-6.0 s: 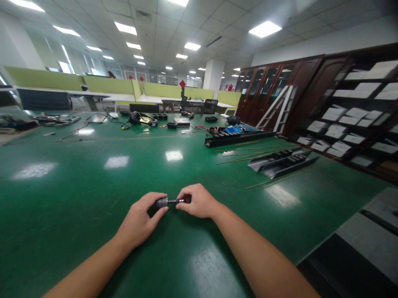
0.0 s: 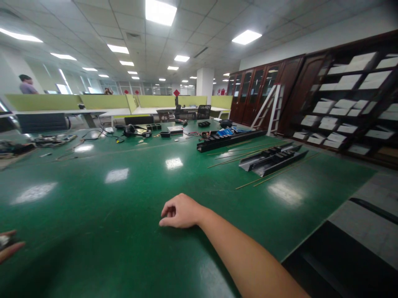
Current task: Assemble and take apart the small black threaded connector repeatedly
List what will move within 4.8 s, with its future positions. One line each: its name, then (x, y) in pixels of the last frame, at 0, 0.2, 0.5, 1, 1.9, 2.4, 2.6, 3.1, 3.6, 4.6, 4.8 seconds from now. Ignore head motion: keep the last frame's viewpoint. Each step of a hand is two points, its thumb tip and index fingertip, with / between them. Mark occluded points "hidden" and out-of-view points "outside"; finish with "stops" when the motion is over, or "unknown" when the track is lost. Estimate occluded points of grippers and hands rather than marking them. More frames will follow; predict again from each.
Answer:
small black and silver threaded connector: hidden (106, 205) (143, 220) (144, 219) (144, 219) (146, 218) (147, 217) (148, 217) stops
right hand: (160, 226)/(162, 219) (160, 224)/(162, 217) (160, 223)/(162, 217) (160, 224)/(161, 218) (160, 225)/(161, 219) (161, 226)/(161, 219) (160, 225)/(160, 216) (158, 226)/(156, 209) (157, 226)/(155, 215) stops

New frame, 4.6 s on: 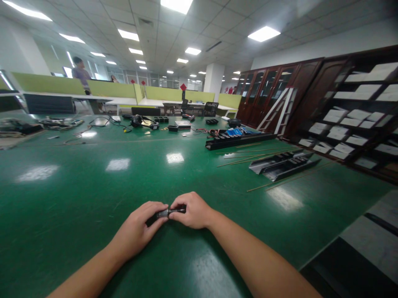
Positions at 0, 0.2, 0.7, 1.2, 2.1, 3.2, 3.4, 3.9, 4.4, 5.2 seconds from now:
left hand: (165, 219)/(168, 209) (165, 220)/(168, 209) (165, 218)/(167, 208) (163, 218)/(166, 207) (162, 218)/(166, 207) (162, 218)/(165, 207) (162, 218)/(165, 206) (161, 218)/(163, 205) stops
right hand: (170, 216)/(169, 213) (170, 217)/(170, 213) (171, 216)/(171, 213) (172, 216)/(173, 213) (173, 217)/(175, 212) (175, 215)/(177, 210) (175, 215)/(176, 210) (175, 214)/(177, 210) (176, 213)/(177, 209) (178, 212)/(179, 208)

